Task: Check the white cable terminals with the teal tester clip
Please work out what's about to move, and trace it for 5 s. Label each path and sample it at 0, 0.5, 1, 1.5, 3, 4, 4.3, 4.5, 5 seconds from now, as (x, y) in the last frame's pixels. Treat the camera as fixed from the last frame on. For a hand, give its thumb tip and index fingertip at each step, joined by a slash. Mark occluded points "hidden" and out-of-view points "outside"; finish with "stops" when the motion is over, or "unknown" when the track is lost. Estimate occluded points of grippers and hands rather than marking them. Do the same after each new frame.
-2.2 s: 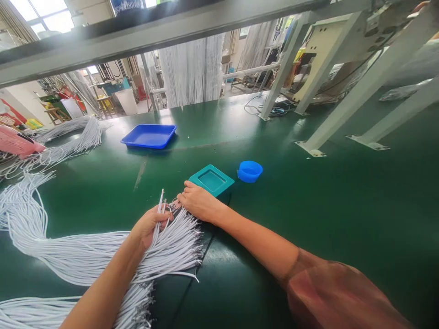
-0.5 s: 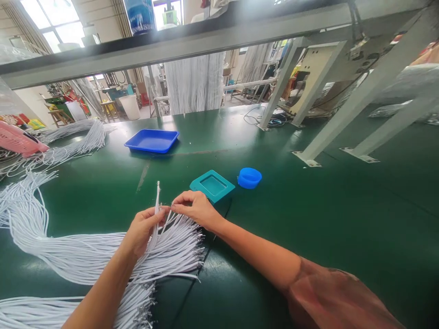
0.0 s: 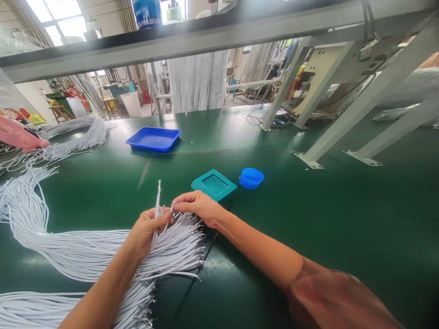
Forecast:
left hand: (171, 213)/(172, 215) (173, 218)/(172, 220) (172, 213)/(171, 218) (173, 214)/(172, 217) (177, 216)/(174, 211) (171, 221)/(172, 221) (170, 221)/(172, 225) (169, 216)/(170, 211) (172, 216)/(170, 216)
right hand: (175, 207)/(172, 204) (171, 214)/(174, 211) (175, 205)/(173, 210) (173, 201)/(174, 212) (183, 203)/(183, 202) (183, 194)/(180, 188) (169, 212)/(169, 215) (171, 206)/(174, 207) (172, 207)/(171, 207)

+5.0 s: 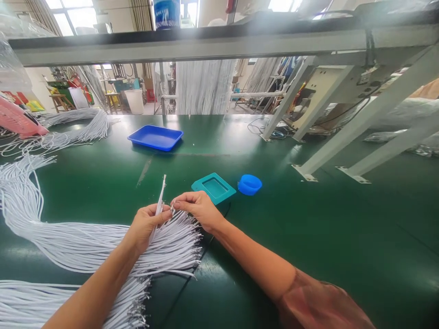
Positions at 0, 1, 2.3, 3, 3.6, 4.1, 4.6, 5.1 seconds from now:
left hand: (173, 213)/(170, 214) (171, 212)/(169, 215) (174, 210)/(172, 201) (177, 213)/(173, 207) (171, 211)/(170, 203) (169, 218)/(169, 216) (164, 206)/(165, 203) (170, 212)/(169, 212)
right hand: (174, 205)/(173, 204) (173, 206)/(173, 204) (185, 203)/(184, 204) (187, 201)/(184, 200) (193, 189)/(190, 174) (181, 199)/(179, 198) (171, 204)/(172, 204) (173, 204)/(171, 206)

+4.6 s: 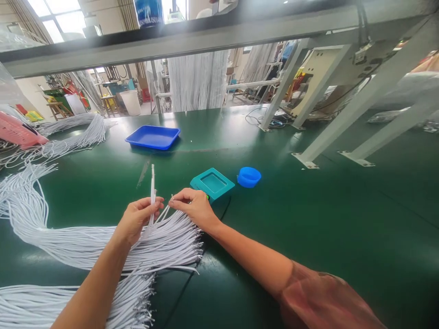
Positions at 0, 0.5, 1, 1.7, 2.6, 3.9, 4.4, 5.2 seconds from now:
small bunch of white cables: (153, 201) (156, 206) (158, 206) (158, 207) (156, 204) (160, 206) (162, 210) (163, 212)
left hand: (163, 205)/(164, 202) (169, 211)/(169, 211) (174, 216)/(172, 213) (169, 213)/(170, 215) (169, 207)/(168, 212) (173, 210)/(174, 203) (174, 212)/(170, 203) (175, 212)/(171, 205)
right hand: (170, 203)/(171, 203) (170, 203)/(169, 204) (176, 206)/(178, 210) (168, 210)/(171, 206) (172, 202)/(170, 206) (175, 205)/(175, 208) (183, 202)/(185, 204) (188, 187)/(183, 173)

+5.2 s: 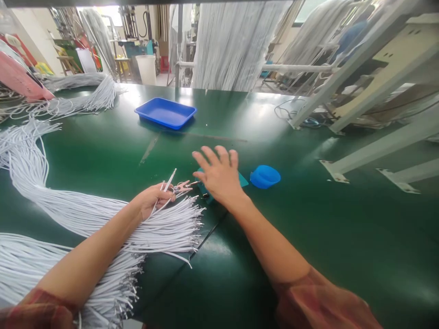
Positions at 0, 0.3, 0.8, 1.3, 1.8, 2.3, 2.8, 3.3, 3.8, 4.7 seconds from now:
left hand: (175, 196)/(172, 189) (172, 195)/(170, 188) (171, 190)/(179, 195) (173, 188)/(175, 184) (173, 192)/(171, 196) (172, 194)/(169, 202) (170, 189)/(169, 198) (171, 190)/(170, 195) (173, 192)/(172, 197) (174, 196)/(171, 188)
right hand: (194, 173)/(192, 157) (201, 169)/(202, 155) (191, 171)/(186, 170) (178, 184)/(178, 186) (174, 187)/(173, 188) (174, 196)/(169, 188) (173, 185)/(170, 187) (186, 169)/(176, 180) (177, 188)/(178, 196) (187, 187)/(189, 191)

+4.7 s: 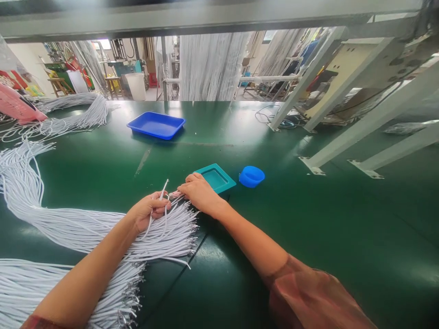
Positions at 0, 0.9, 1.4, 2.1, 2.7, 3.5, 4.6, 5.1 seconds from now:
small bunch of white cables: (159, 201) (161, 200) (158, 195) (155, 193) (150, 198) (154, 201) (153, 197) (153, 196)
left hand: (170, 203)/(167, 196) (170, 203)/(168, 197) (165, 199)/(169, 192) (163, 197)/(168, 202) (165, 201)/(163, 201) (168, 208)/(166, 206) (165, 198)/(164, 201) (167, 200)/(163, 200)
right hand: (182, 194)/(184, 197) (190, 178)/(189, 163) (189, 177)/(188, 168) (168, 194)/(168, 193) (168, 195)/(167, 195) (177, 195)/(173, 196) (170, 192)/(168, 198) (169, 184)/(168, 196)

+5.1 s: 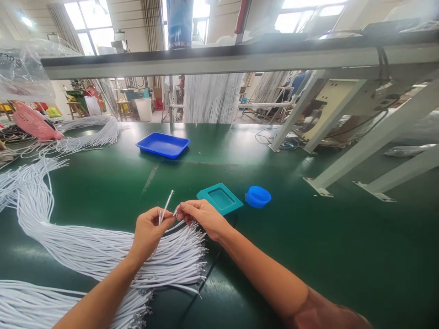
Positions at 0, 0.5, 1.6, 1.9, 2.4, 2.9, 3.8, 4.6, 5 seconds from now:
small bunch of white cables: (163, 215) (163, 216) (168, 216) (167, 217) (167, 219) (167, 221) (173, 224) (170, 223) (169, 229)
left hand: (177, 219)/(172, 219) (177, 218)/(172, 220) (181, 219)/(180, 209) (178, 219)/(176, 209) (179, 223)/(176, 214) (181, 222)/(177, 215) (183, 225)/(186, 228) (180, 220)/(179, 222) (182, 228)/(181, 224)
right hand: (179, 203)/(177, 215) (178, 211)/(177, 212) (179, 215)/(179, 217) (190, 210)/(187, 208) (189, 211)/(191, 214) (196, 201)/(192, 186) (185, 207)/(184, 207) (184, 217)/(180, 201) (196, 200)/(189, 199)

